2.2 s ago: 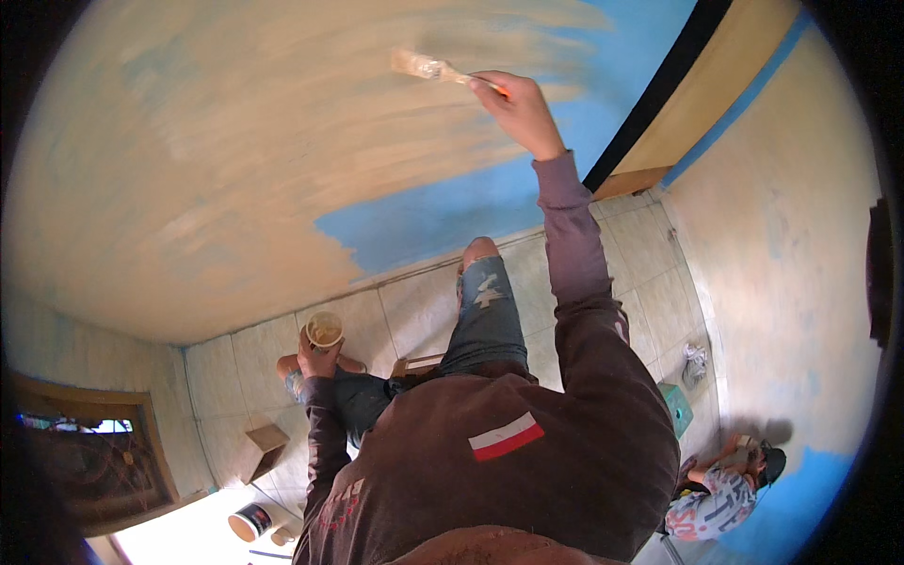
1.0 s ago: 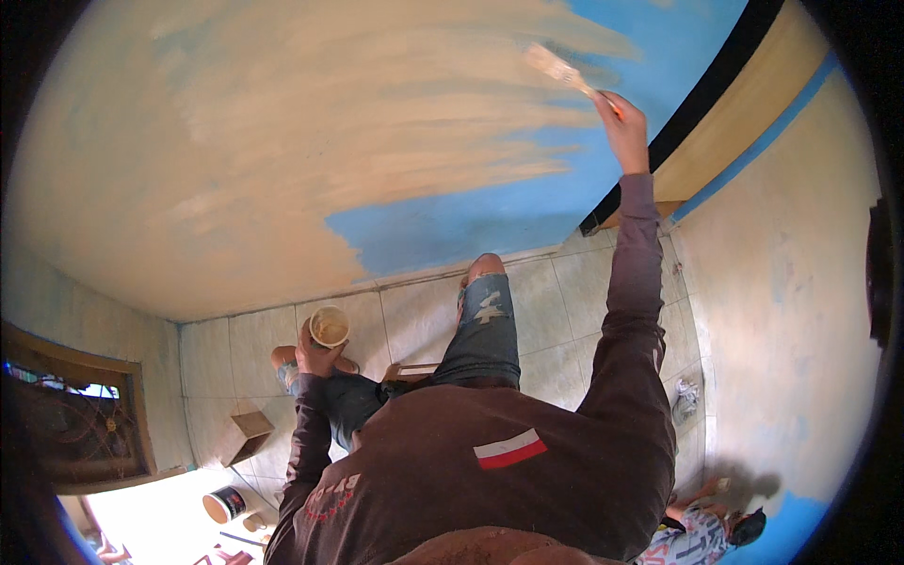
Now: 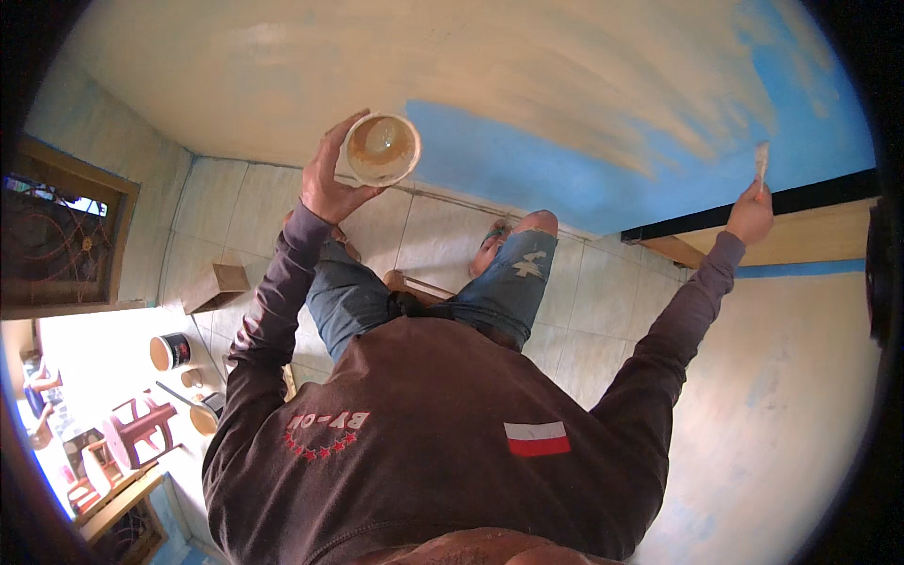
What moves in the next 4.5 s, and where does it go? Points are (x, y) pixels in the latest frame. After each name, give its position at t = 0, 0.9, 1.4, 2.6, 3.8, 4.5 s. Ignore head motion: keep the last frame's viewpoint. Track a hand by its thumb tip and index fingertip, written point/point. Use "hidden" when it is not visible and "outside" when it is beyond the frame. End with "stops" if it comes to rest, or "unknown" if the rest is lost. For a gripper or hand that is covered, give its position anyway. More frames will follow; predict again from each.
paintbrush with orange-tipped handle: (761, 169) (566, 212) (505, 215) (453, 215) (446, 209) (453, 208)
clear plastic cup of beige paint: (380, 151) (406, 206) (410, 234) (451, 260) (434, 244) (447, 242)
left hand: (388, 181)/(361, 115) (409, 233)/(392, 179) (417, 259)/(400, 202) (454, 294)/(441, 211) (267, 503)/(334, 549) (279, 473)/(347, 510)
right hand: (755, 177)/(756, 181) (578, 236)/(567, 241) (502, 235)/(490, 240) (467, 239)/(443, 235) (458, 232)/(445, 223) (461, 239)/(454, 224)

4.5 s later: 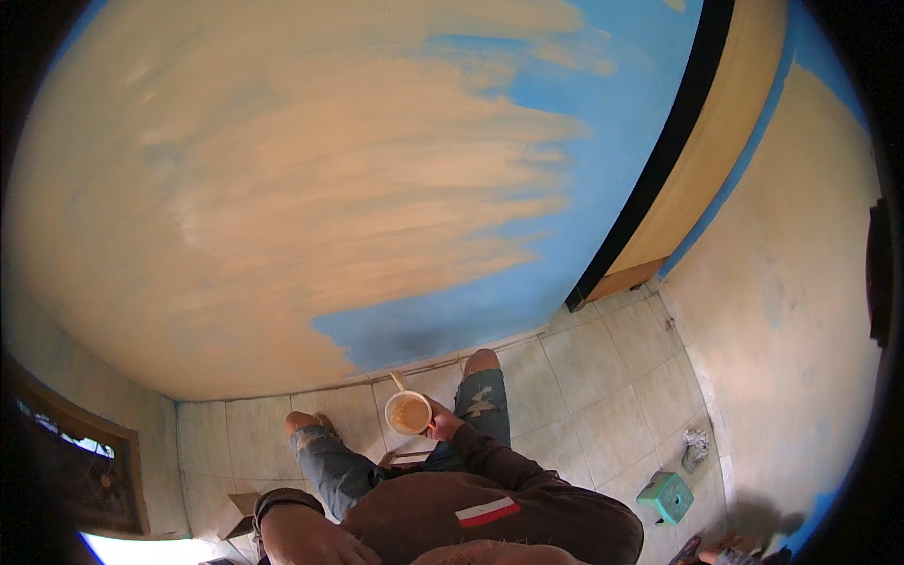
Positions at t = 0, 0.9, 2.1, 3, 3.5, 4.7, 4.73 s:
paintbrush with orange-tipped handle: (398, 384) (399, 385) (389, 373) (401, 354) (383, 364) (412, 290) (412, 282)
clear plastic cup of beige paint: (408, 414) (411, 417) (411, 420) (361, 364) (391, 374) (354, 321) (352, 313)
left hand: outside outside (403, 463)/(365, 403) (377, 385)/(347, 348) (404, 396)/(379, 351) (384, 350)/(348, 309) (381, 344)/(346, 302)
right hand: (417, 406)/(406, 396) (426, 404)/(411, 403) (409, 397)/(392, 402) (431, 352)/(431, 345) (377, 372)/(387, 354) (446, 254)/(439, 273) (448, 247)/(441, 267)

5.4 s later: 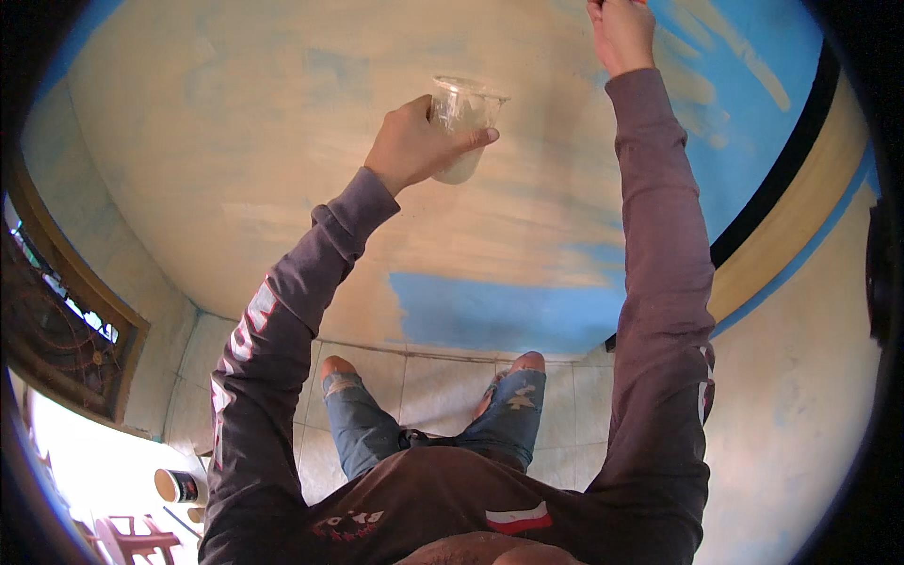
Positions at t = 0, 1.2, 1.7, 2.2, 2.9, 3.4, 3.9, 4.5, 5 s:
clear plastic cup of beige paint: (462, 130) (385, 294) (385, 299) (384, 310) (388, 313) (378, 316) (387, 312) stops
left hand: (491, 135)/(448, 120) (403, 315)/(382, 286) (402, 321)/(385, 292) (402, 331)/(383, 302) (405, 335)/(387, 305) stops

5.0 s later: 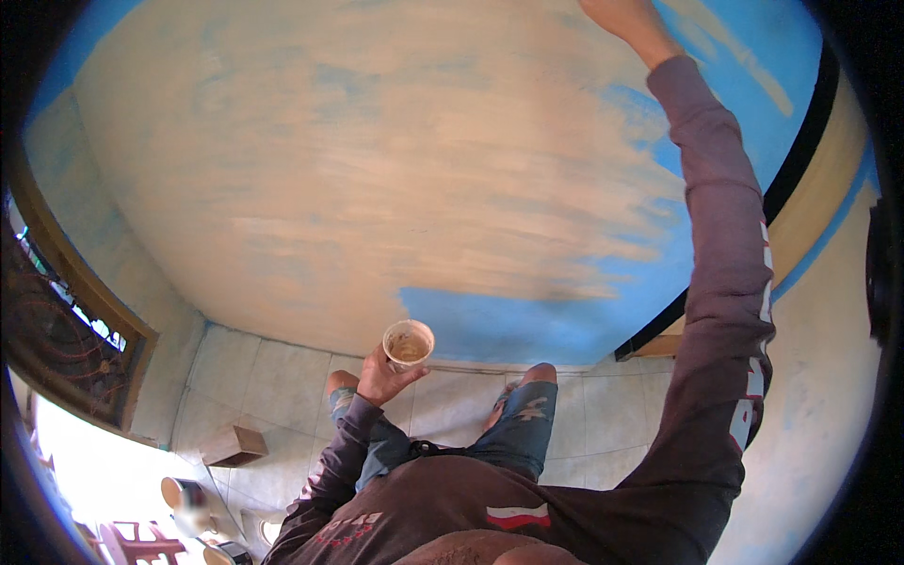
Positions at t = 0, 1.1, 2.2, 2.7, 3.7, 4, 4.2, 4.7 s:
paintbrush with orange-tipped handle: hidden (700, 48) (738, 65) (746, 79) (759, 106) (637, 175) (546, 225) (573, 157)
clear plastic cup of beige paint: (408, 345) (402, 348) (410, 346) (408, 343) (412, 343) (416, 334) (423, 332) (426, 333)
left hand: (425, 372)/(404, 339) (423, 372)/(401, 343) (428, 372)/(406, 339) (428, 370)/(407, 337) (432, 369)/(409, 329) (435, 362)/(411, 316) (439, 364)/(416, 314) (440, 364)/(419, 315)
right hand: outside (721, 64)/(715, 48) (753, 89)/(749, 70) outside (774, 137)/(775, 119) (667, 199)/(645, 196) (589, 240)/(566, 257) (612, 174)/(592, 187)

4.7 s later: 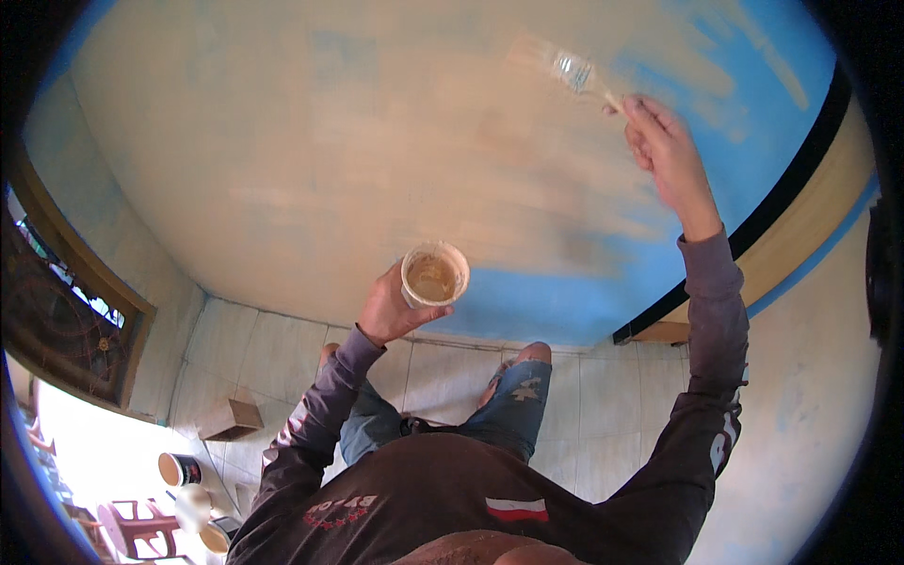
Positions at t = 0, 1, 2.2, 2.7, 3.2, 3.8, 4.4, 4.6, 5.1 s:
paintbrush with orange-tipped handle: (588, 82) hidden hidden outside outside (535, 223) (469, 261) (460, 266) (457, 278)
clear plastic cup of beige paint: (434, 277) (430, 268) (432, 271) (430, 269) (428, 273) (436, 268) (445, 278) (449, 286) (456, 292)
left hand: (449, 310)/(427, 257) (450, 302)/(426, 251) (453, 305)/(427, 254) (451, 303)/(426, 252) (450, 307)/(427, 256) (450, 303)/(428, 248) (459, 311)/(441, 251) (460, 313)/(446, 255) (461, 318)/(450, 263)
right hand: (628, 97)/(609, 114) outside outside outside outside (563, 221)/(571, 221) (468, 267)/(486, 258) (459, 275)/(476, 261) (460, 284)/(468, 271)

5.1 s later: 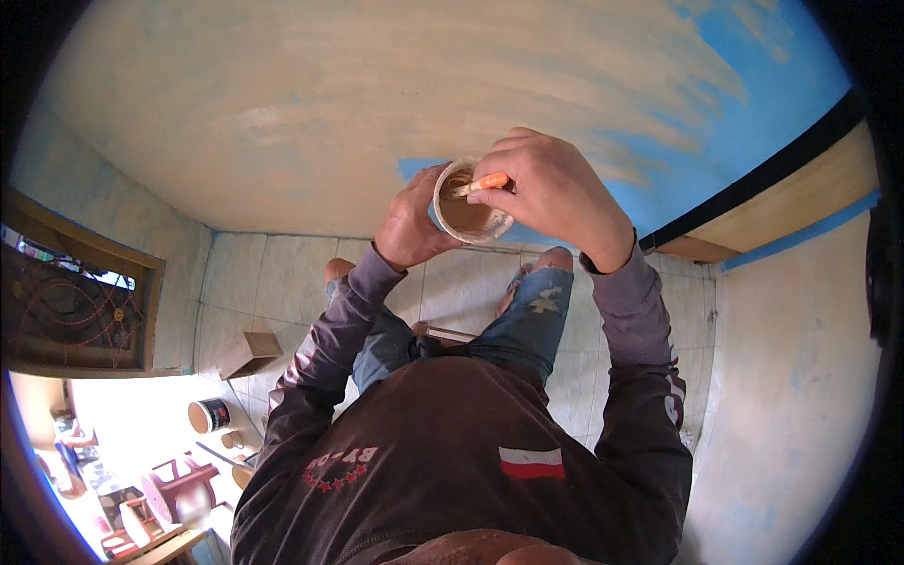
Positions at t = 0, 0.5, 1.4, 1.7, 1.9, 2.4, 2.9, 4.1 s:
paintbrush with orange-tipped handle: (475, 186) (477, 186) (473, 198) (483, 191) (506, 167) (542, 161) (595, 123) hidden
clear plastic cup of beige paint: (472, 201) (462, 204) (457, 203) (461, 199) (466, 186) (463, 168) (488, 114) (391, 202)
left hand: (479, 230)/(465, 169) (476, 233)/(457, 170) (473, 226)/(453, 163) (474, 226)/(453, 161) (476, 222)/(452, 160) (486, 205)/(455, 151) (525, 151)/(479, 105) (412, 228)/(386, 186)
right hand: (478, 194)/(487, 179) (486, 202)/(487, 185) (472, 205)/(488, 191) (485, 190)/(496, 179) (524, 148)/(524, 156) (584, 144)/(575, 159) (634, 144)/(622, 153) unknown

